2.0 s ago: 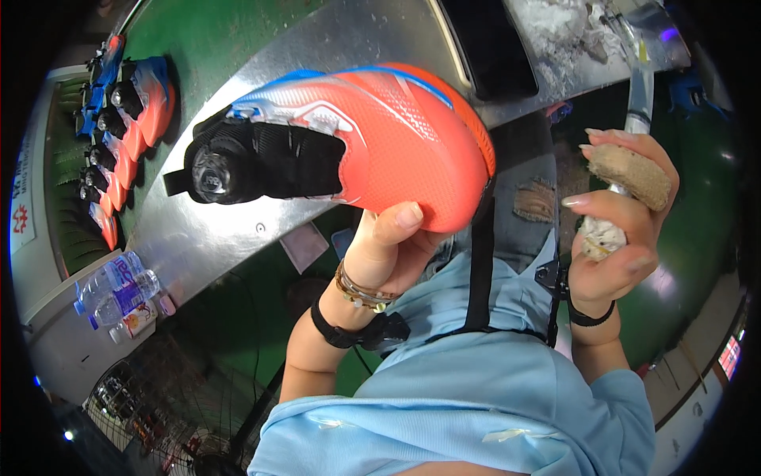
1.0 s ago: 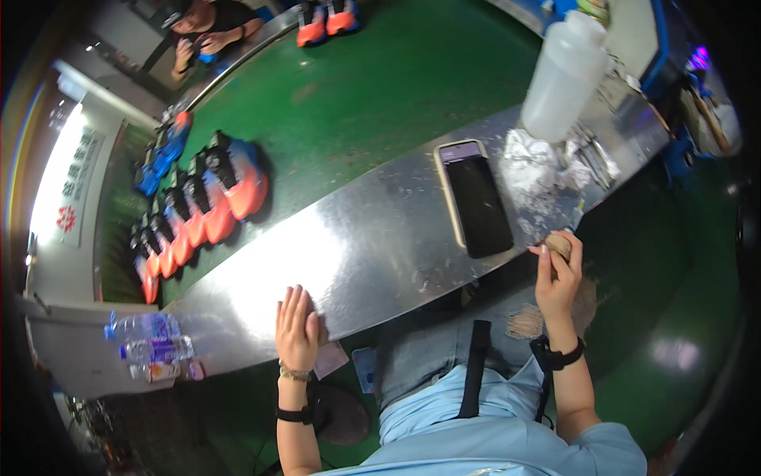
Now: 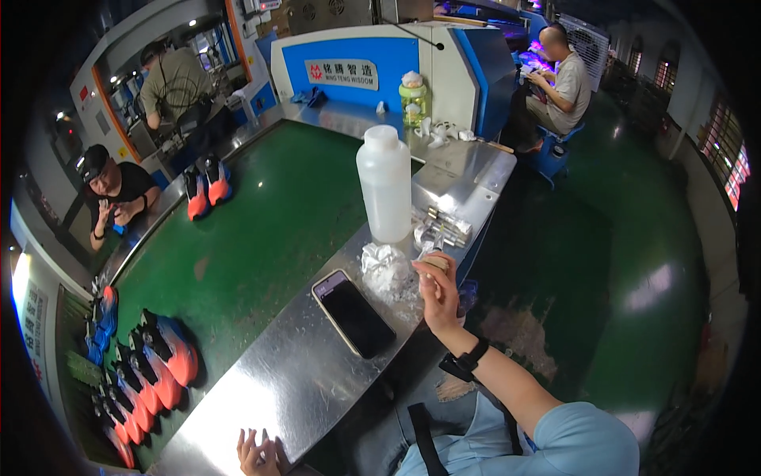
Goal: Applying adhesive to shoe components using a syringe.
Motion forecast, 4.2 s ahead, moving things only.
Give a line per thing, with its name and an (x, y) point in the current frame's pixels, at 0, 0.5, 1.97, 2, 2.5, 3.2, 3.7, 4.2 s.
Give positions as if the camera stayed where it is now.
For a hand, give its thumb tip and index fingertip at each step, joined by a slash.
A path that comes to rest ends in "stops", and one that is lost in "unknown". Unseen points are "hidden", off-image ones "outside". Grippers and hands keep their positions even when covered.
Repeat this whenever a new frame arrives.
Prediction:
right hand: (425, 279)/(419, 269) (410, 268)/(412, 256) stops

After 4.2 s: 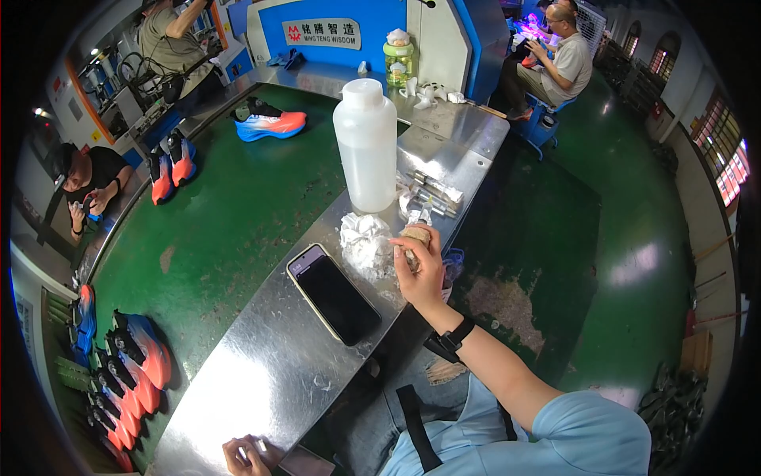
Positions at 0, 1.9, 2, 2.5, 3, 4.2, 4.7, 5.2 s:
left hand: (250, 445)/(246, 444) (250, 445)/(247, 445) (249, 443)/(247, 442) (252, 440)/(247, 441) (249, 442)/(241, 440) (242, 443)/(239, 443) (279, 442)/(268, 440) (305, 440)/(281, 417)
right hand: (398, 252)/(397, 242) (397, 255)/(396, 245) (397, 253)/(396, 243) (396, 253)/(395, 242) (396, 252)/(394, 243) (402, 240)/(399, 232) stops

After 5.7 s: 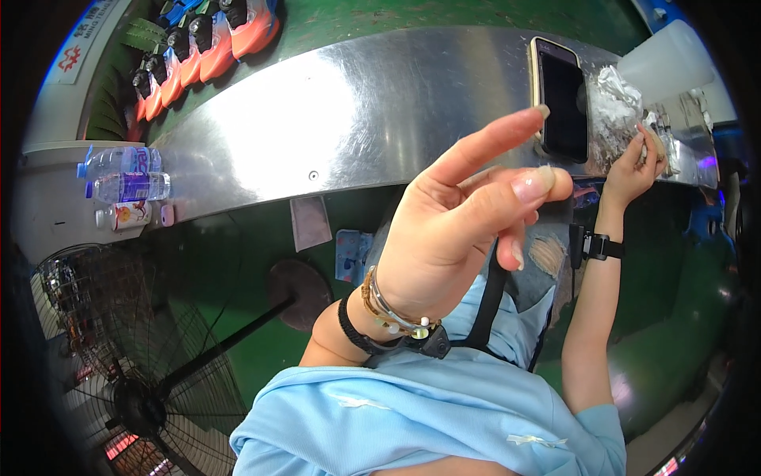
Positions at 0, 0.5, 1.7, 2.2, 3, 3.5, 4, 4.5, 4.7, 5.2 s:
syringe with tan sponge and rag: (653, 145) (650, 146) (648, 146) (645, 142) (644, 143) (633, 144) (630, 149) (626, 147) stops
left hand: (510, 189)/(510, 107) (533, 216)/(560, 167) (546, 196)/(531, 197) (557, 183)/(554, 166) (555, 192)/(553, 177) (585, 141)/(583, 126) (618, 110)/(615, 95) (668, 128)/(669, 113) (666, 126)/(668, 111) (649, 134)/(652, 119)
right hand: (638, 135)/(640, 125) (635, 133)/(636, 125) (629, 132)/(633, 125) (627, 130)/(631, 123) (624, 134)/(629, 126) (613, 140)/(620, 129) (610, 145)/(617, 133) (607, 142)/(615, 131) stops

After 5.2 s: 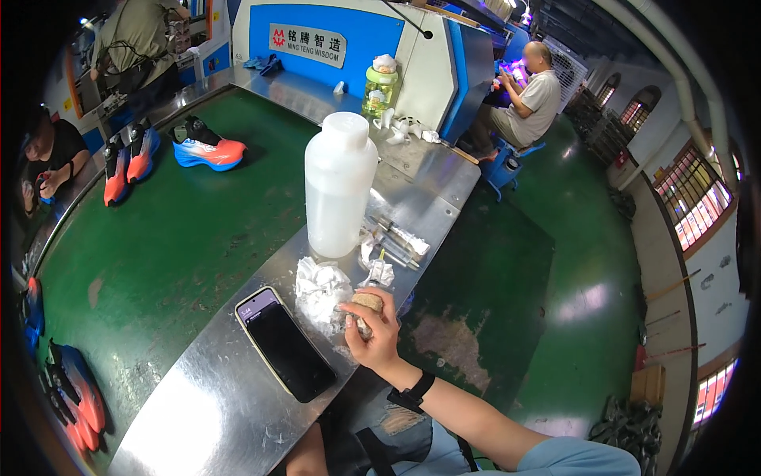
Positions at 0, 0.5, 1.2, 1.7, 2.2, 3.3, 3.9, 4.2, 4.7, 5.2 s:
coral and blue running shoe: (208, 149) (208, 149) (208, 149) (208, 149) (207, 151) (166, 325) outside outside outside outside
syringe with tan sponge and rag: (367, 303) (374, 305) (368, 301) (375, 305) (386, 316) (414, 357) (395, 330) (388, 340) outside (353, 470)
left hand: (391, 233)/(384, 214) (391, 272)/(386, 252) (335, 426)/(327, 408) (197, 339)/(199, 319) (215, 143)/(224, 166) (159, 355)/(166, 347) outside outside/(121, 474) outside/(170, 437) outside/(181, 429)
right hand: (351, 319)/(347, 306) (354, 318)/(362, 305) (355, 313)/(351, 299) (360, 321)/(356, 304) (360, 346)/(366, 325) (443, 352)/(417, 341) (423, 328)/(399, 305) (417, 338)/(394, 313) outside/(428, 472) outside

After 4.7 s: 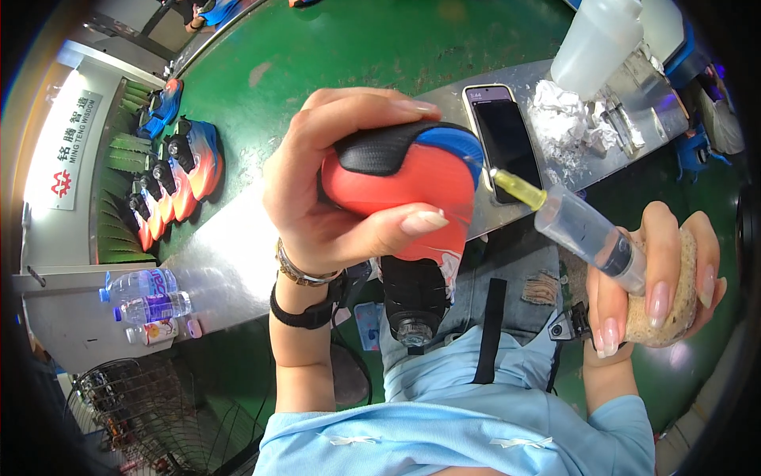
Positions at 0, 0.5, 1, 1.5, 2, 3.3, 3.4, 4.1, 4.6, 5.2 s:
coral and blue running shoe: (410, 202) (420, 149) (384, 117) (356, 144) (343, 189) (351, 222) (351, 226) (392, 248) (408, 242) (428, 216)
syringe with tan sponge and rag: (642, 276) (627, 239) (611, 243) (524, 231) (513, 248) (474, 218) (473, 220) (487, 254) (558, 310) (589, 310)
left hand: (442, 223)/(386, 101) (452, 269)/(420, 91) (399, 229)/(358, 68) (307, 121)/(279, 61) (249, 107)/(242, 75) (280, 288)/(278, 272) (288, 295)/(290, 280) (392, 337)/(397, 304) (434, 307)/(465, 259) (481, 246)/(499, 205)
right hand: (707, 309)/(690, 276) (700, 262)/(685, 273) (676, 235)/(654, 292) (592, 202)/(557, 264) (582, 217)/(538, 278) (517, 211)/(482, 238) (517, 210)/(483, 236) (536, 236)/(496, 269) (615, 304)/(579, 337) (622, 331)/(600, 349)

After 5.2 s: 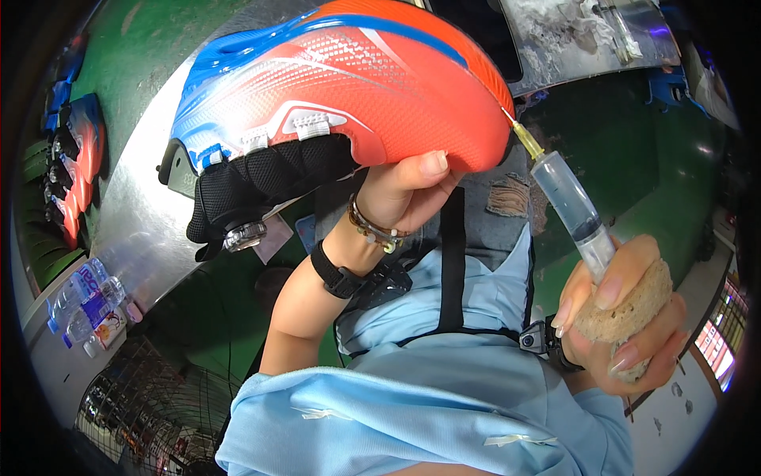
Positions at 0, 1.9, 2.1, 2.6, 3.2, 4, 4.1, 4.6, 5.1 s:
coral and blue running shoe: (333, 113) (137, 57) (91, 98) stops
coral and blue running shoe: hidden hidden hidden hidden hidden (250, 104) (256, 96) outside outside
syringe with tan sponge and rag: (616, 288) (652, 187) (635, 149) (621, 80) (629, 112) (618, 109) (625, 112) hidden (727, 222)
left hand: (429, 156)/(454, 90) (131, 65)/(167, 56) (88, 124)/(102, 123) outside outside (169, 73)/(119, 21) unknown
right hand: (664, 346)/(624, 353) (653, 264)/(640, 217) (649, 210)/(637, 163) (666, 113)/(629, 80) (676, 140)/(639, 123) (647, 117)/(615, 97) (659, 122)/(624, 97) unknown

